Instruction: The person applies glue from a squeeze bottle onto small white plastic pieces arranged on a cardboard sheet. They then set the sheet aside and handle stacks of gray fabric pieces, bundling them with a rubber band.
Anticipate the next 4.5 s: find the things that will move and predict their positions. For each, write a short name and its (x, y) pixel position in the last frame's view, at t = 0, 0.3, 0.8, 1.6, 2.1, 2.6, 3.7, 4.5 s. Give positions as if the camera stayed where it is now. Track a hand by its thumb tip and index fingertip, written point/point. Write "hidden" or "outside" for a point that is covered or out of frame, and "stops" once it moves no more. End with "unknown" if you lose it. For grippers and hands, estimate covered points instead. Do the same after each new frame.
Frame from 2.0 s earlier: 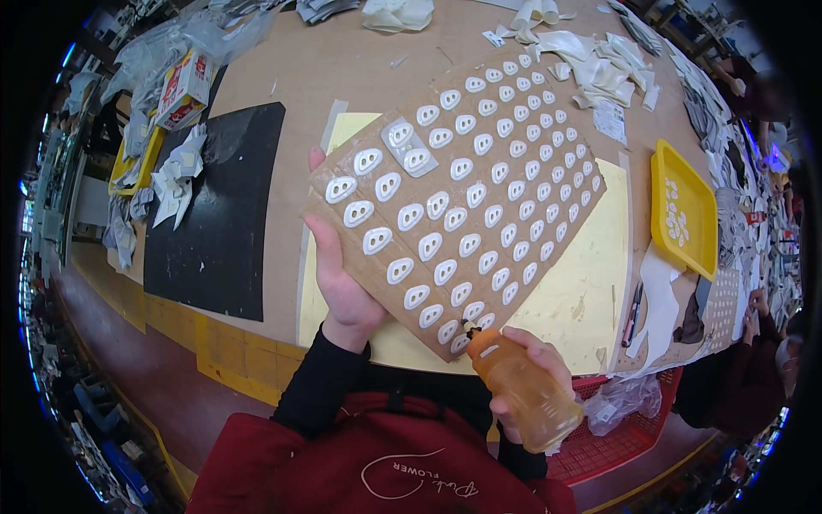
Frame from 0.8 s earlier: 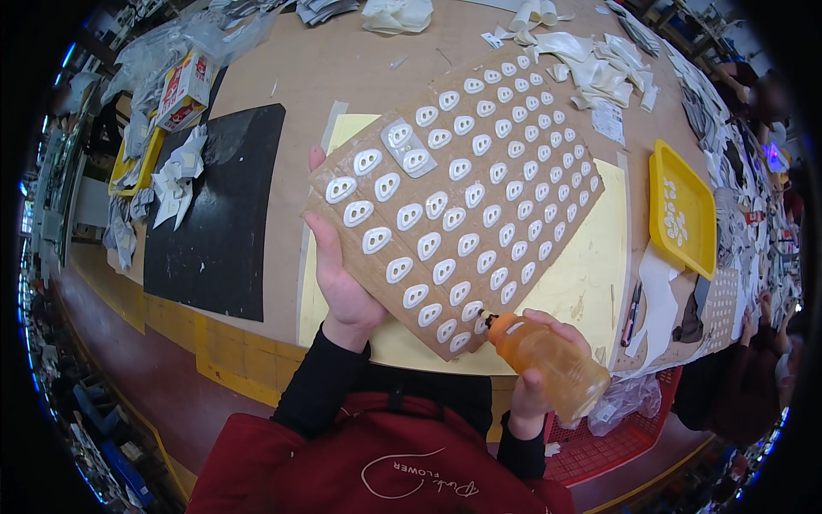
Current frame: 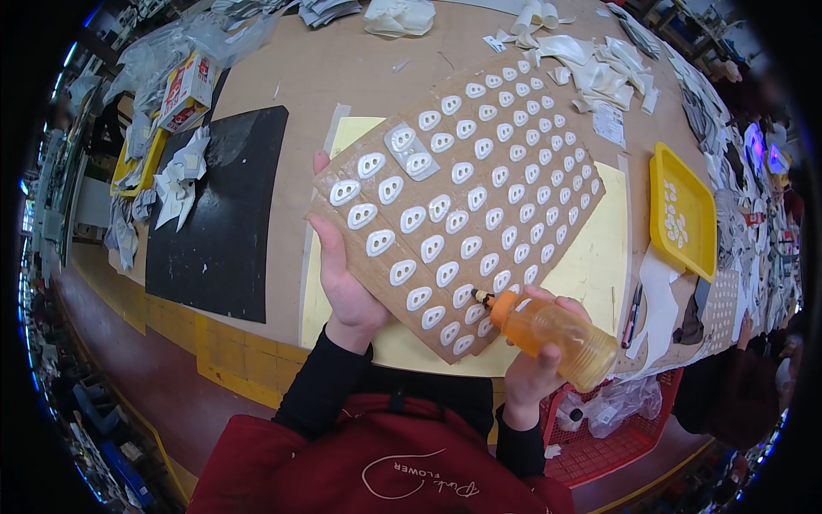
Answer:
orange glue squeeze bottle: (551, 338) (542, 355) (518, 367) (522, 360) (542, 345) (544, 359) (528, 346) (506, 353)
right hand: (553, 352)/(563, 298) (536, 377)/(552, 312) (472, 393)/(530, 325) (471, 378)/(531, 317) (519, 363)/(554, 297) (538, 382)/(555, 312) (504, 374)/(541, 299) (455, 369)/(511, 304)

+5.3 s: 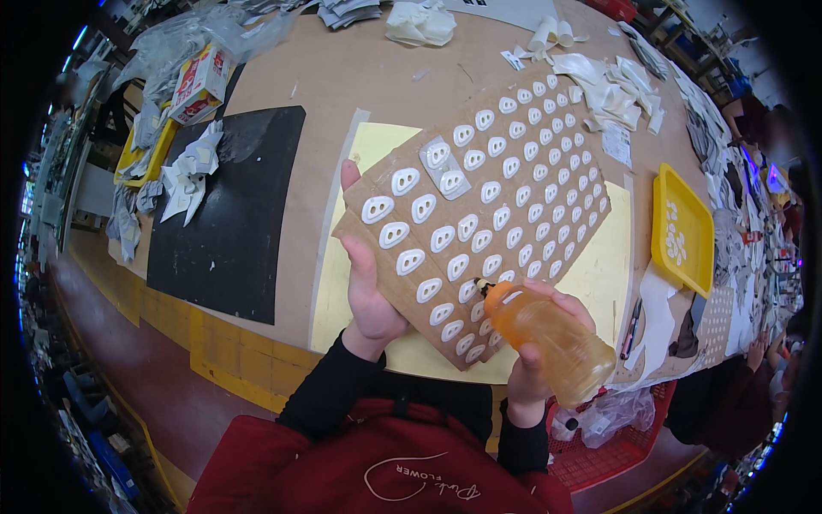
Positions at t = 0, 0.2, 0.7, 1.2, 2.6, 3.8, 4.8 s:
orange glue squeeze bottle: (548, 341) (549, 345) (558, 341) (552, 315) (520, 346) (536, 338) (578, 328)
right hand: (508, 360)/(557, 293) (527, 358)/(558, 291) (561, 360)/(565, 292) (551, 328)/(564, 268) (474, 374)/(533, 293) (518, 369)/(550, 291) (626, 317)/(573, 293)

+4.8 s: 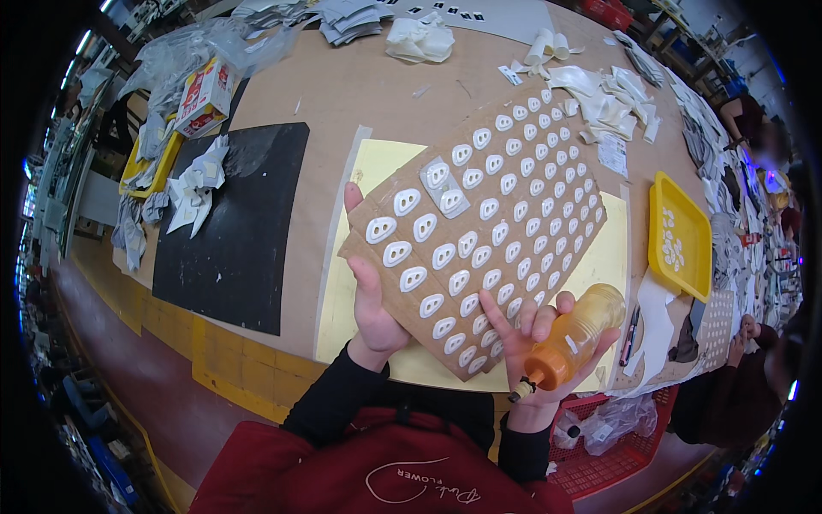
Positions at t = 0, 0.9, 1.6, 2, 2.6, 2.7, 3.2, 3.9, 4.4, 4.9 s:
orange glue squeeze bottle: (574, 338) (585, 339) (549, 328) (532, 353) (524, 363) (519, 366) (520, 370) (548, 338) (564, 330) (553, 306)
left hand: (346, 259)/(367, 191) (357, 282)/(375, 198) unknown
right hand: (621, 326)/(569, 305) (617, 358)/(591, 294) (537, 355)/(563, 281) (496, 390)/(547, 308) (484, 404)/(535, 312) (475, 402)/(533, 312) (474, 395)/(533, 319) (512, 370)/(566, 291) (562, 358)/(574, 276) (548, 326)/(565, 251)

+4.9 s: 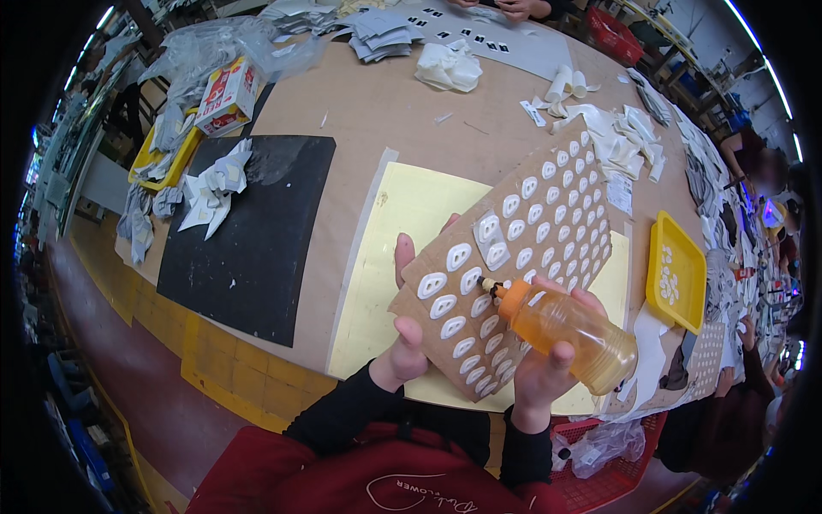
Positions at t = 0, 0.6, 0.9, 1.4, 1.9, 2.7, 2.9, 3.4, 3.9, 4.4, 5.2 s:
orange glue squeeze bottle: (566, 334) (550, 361) (537, 373) (537, 377) (556, 345) (588, 330) (574, 315) (561, 330) (540, 350) (539, 347) (552, 326)
right hand: (564, 352)/(577, 286) (524, 399)/(567, 316) (494, 412)/(551, 323) (487, 417)/(549, 327) (508, 388)/(568, 296) (596, 352)/(588, 280) (582, 333)/(584, 265) (551, 358)/(573, 274) (518, 388)/(555, 291) (491, 388)/(549, 289) (508, 348)/(552, 271)

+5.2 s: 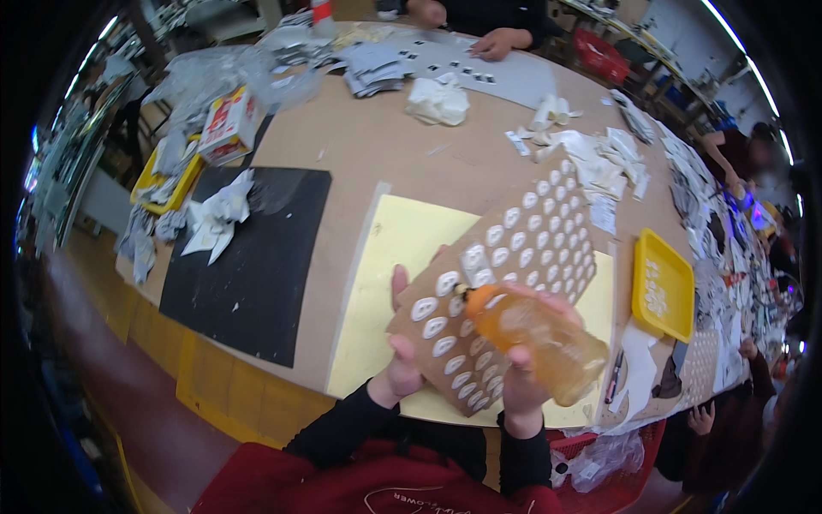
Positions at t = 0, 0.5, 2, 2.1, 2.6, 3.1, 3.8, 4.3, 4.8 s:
orange glue squeeze bottle: (534, 339) (595, 356) (561, 414) (560, 416) (547, 436) (536, 445) (547, 431) (548, 430) (556, 416)
left hand: (389, 338)/(403, 255) (376, 274)/(397, 245) unknown
right hand: (495, 360)/(533, 291) (617, 365)/(585, 321) (566, 430)/(566, 388) (563, 432)/(564, 389) (527, 459)/(551, 410) (495, 465)/(538, 421) (513, 449)/(549, 404) (518, 449)/(553, 403) (565, 434)/(558, 390)

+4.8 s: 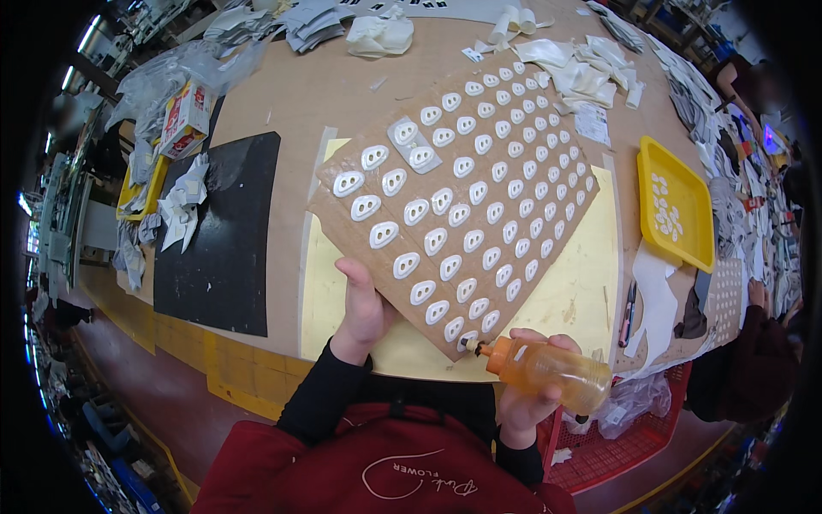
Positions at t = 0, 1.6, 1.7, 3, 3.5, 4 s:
orange glue squeeze bottle: (547, 371) (521, 390) (522, 389) (537, 398) (584, 377) (542, 366)
right hand: (555, 396)/(551, 337) (484, 424)/(531, 346) (485, 423)/(532, 345) (520, 425)/(550, 355) (626, 376)/(580, 341) (543, 394)/(553, 319)

